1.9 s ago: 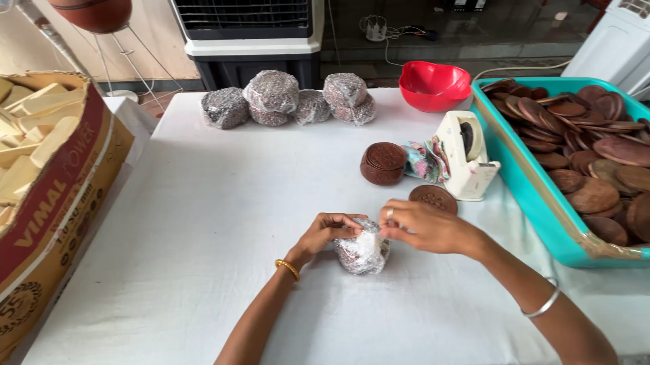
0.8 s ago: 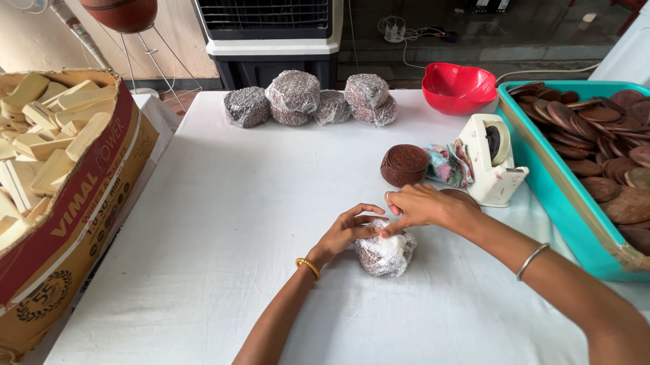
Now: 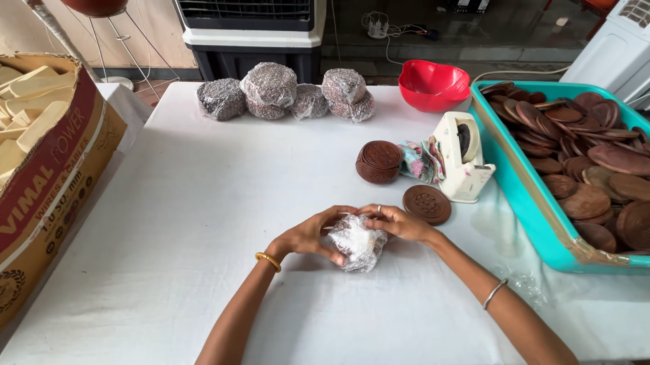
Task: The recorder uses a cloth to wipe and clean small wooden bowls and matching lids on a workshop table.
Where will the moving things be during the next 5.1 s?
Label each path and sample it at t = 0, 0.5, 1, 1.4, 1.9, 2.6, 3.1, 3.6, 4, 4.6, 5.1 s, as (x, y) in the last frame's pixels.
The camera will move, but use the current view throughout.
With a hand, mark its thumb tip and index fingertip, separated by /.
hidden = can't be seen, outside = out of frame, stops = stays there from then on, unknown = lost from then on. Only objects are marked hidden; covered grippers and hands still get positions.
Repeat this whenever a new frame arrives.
bubble-wrapped bundle: (357, 242) (348, 233) stops
left hand: (341, 268)/(357, 213) (327, 207)/(333, 200) (351, 219)/(349, 217) (351, 218)/(349, 221) (349, 219)/(347, 222) (348, 218)/(346, 222) (350, 220)/(349, 206) (351, 220)/(350, 208) (351, 222)/(350, 211) (347, 215)/(346, 206) (343, 213)/(345, 208)
right hand: (365, 225)/(353, 215) (366, 238)/(367, 233) (489, 153)/(495, 152) (482, 154)/(487, 164) (478, 150)/(478, 154) (491, 185)/(485, 191) (376, 206)/(376, 211) (353, 209)/(353, 212) stops

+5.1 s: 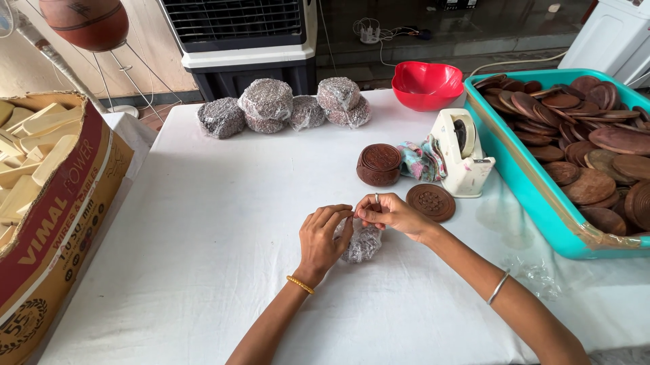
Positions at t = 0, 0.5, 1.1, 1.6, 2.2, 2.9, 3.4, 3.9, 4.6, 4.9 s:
bubble-wrapped bundle: (359, 240) (364, 242) (359, 238) (360, 238) (361, 237) (365, 235) (369, 228) (366, 227) (370, 232) (371, 231)
left hand: (349, 218)/(351, 213) (350, 225)/(350, 220) (356, 222)/(352, 213) (361, 226)/(354, 215) (361, 225)/(354, 216) (375, 264)/(376, 234) (382, 253)/(375, 218) (379, 249)/(371, 217) (385, 262)/(369, 206) (385, 261)/(367, 213)
right hand: (359, 215)/(356, 218) (360, 213)/(367, 222) (355, 205)/(360, 211) (360, 220)/(376, 222) (373, 222)/(403, 227) (473, 167)/(488, 174) (485, 141)/(484, 154) (490, 152)/(488, 163) (499, 186)/(499, 189) (436, 210)/(433, 206)

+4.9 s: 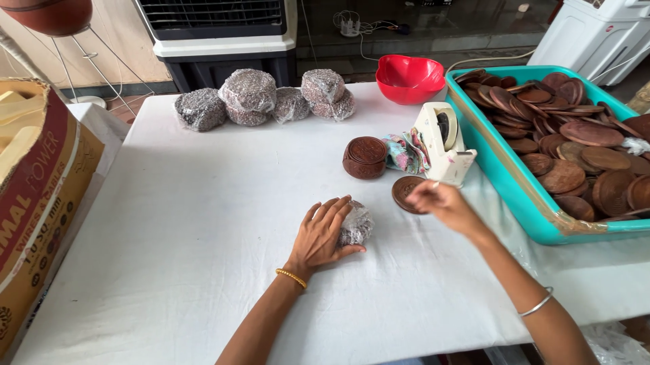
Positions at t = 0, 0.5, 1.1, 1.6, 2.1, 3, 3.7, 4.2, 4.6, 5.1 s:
bubble-wrapped bundle: (352, 223) (351, 223) (352, 224) (359, 224) (352, 219) (293, 192) (284, 101) (285, 93) stops
left hand: (367, 252)/(349, 205) (365, 249)/(351, 210) (364, 247)/(347, 212) (368, 256)/(358, 205) (366, 244)/(366, 209) (287, 187)/(261, 187) (278, 91)/(264, 111) (286, 81)/(265, 96) (298, 78)/(269, 95) (299, 98)/(266, 87)
right hand: (415, 200)/(412, 197) (356, 212)/(360, 220) (359, 222)/(381, 232) (373, 234)/(392, 237) (369, 237)/(385, 241) (340, 252)/(352, 250) (349, 251)/(360, 250) (347, 256)/(353, 254) (344, 257)/(356, 256) (342, 257)/(354, 257)

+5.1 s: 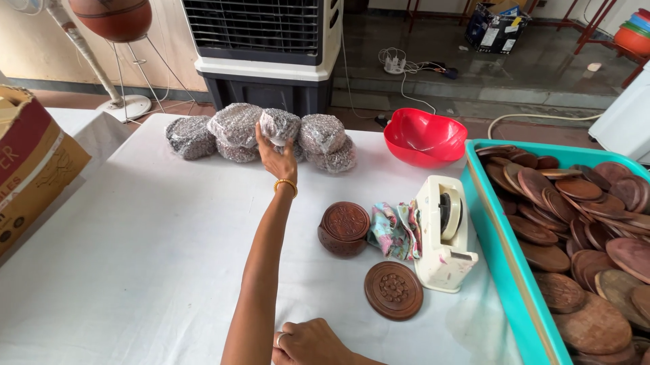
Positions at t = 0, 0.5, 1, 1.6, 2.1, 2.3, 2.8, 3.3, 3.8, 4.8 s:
small wooden bowl holder: (342, 237) (342, 237) (342, 237) (342, 237) (316, 262) (303, 273) (292, 277) (296, 275) (266, 245) (285, 267)
stack of carved wooden lids: (345, 221) (345, 221) (345, 221) (345, 221) (322, 252) (310, 266) (315, 265) (313, 275) (335, 252) (336, 284)
left hand: (293, 139)/(256, 123) (286, 134)/(298, 117) (287, 131)/(293, 113) (348, 234)/(316, 191) (334, 290)/(300, 235) (323, 296)/(289, 248) (302, 307)/(289, 252) (294, 302)/(297, 256) (290, 270)/(254, 217) (302, 288)/(284, 249)
right hand: (277, 350)/(294, 352) (269, 354)/(293, 356) (277, 355)/(295, 355) outside/(287, 363) (284, 324)/(305, 287) (289, 287)/(340, 237) (293, 289)/(331, 240) (295, 282)/(307, 243) (320, 268)/(355, 223) (285, 276)/(326, 221)

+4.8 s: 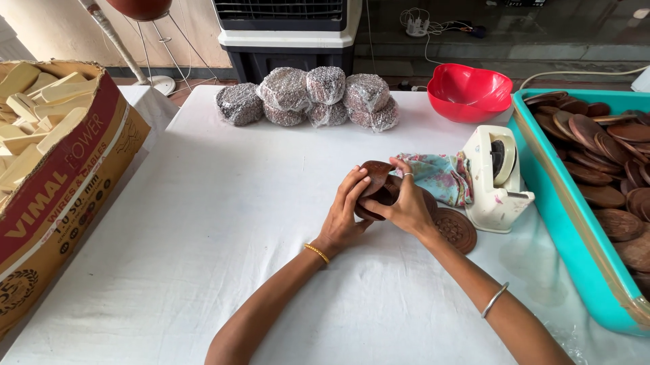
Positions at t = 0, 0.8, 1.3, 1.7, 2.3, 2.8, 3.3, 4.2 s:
small wooden bowl holder: (373, 189) (332, 177) (335, 178) (325, 178) (306, 191) (306, 191) (306, 191) (321, 187)
stack of carved wooden lids: (416, 200) (394, 196) (380, 198) stops
light blue floral cloth: (439, 177) (439, 177) (429, 172) (425, 166) (433, 165) (382, 191) (370, 186) (363, 213)
left hand: (377, 215)/(368, 176) (356, 188)/(311, 168) (361, 195)/(312, 169) (350, 197)/(302, 168) (358, 208)/(326, 174) (361, 210)/(364, 186) (356, 217)/(343, 164) (339, 216)/(312, 167)
right hand: (365, 203)/(393, 158) (400, 221)/(395, 177) (438, 200)/(431, 160) (432, 191)/(430, 181) (462, 141)/(463, 136) (400, 193)/(397, 156) (386, 207)/(390, 159) (363, 225)/(367, 217)

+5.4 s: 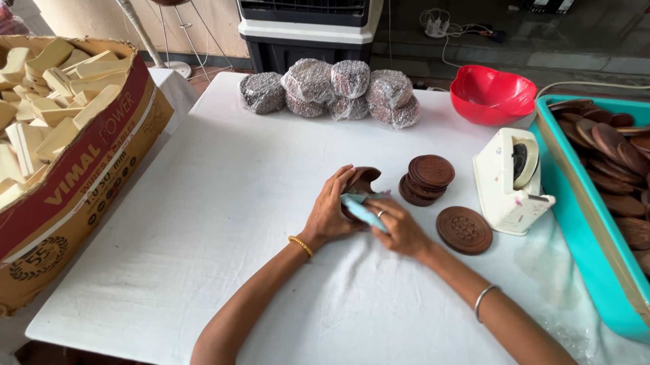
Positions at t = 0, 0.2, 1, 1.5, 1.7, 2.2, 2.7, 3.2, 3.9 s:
small wooden bowl holder: (360, 190) (361, 191) (362, 191) (379, 210) (365, 205) (380, 216) (369, 213) (363, 204) (365, 202)
light blue floral cloth: (364, 209) (371, 204) (371, 203) (382, 220) (370, 220) (396, 230) (375, 192) (372, 230) (374, 229)
left hand: (368, 225)/(353, 170) (369, 223)/(359, 168) (370, 226)/(350, 164) (365, 202)/(378, 185) (351, 196)/(371, 190) (391, 242)/(373, 180) (347, 188)/(366, 177) (377, 211)/(360, 177) (379, 213)/(366, 173)
right hand: (374, 224)/(367, 207) (384, 219)/(374, 201) (369, 220)/(373, 203) (378, 213)/(370, 201) (357, 232)/(365, 204) (403, 184)/(385, 194) (384, 210)/(375, 198) (365, 235)/(366, 220) (368, 225)/(366, 221)

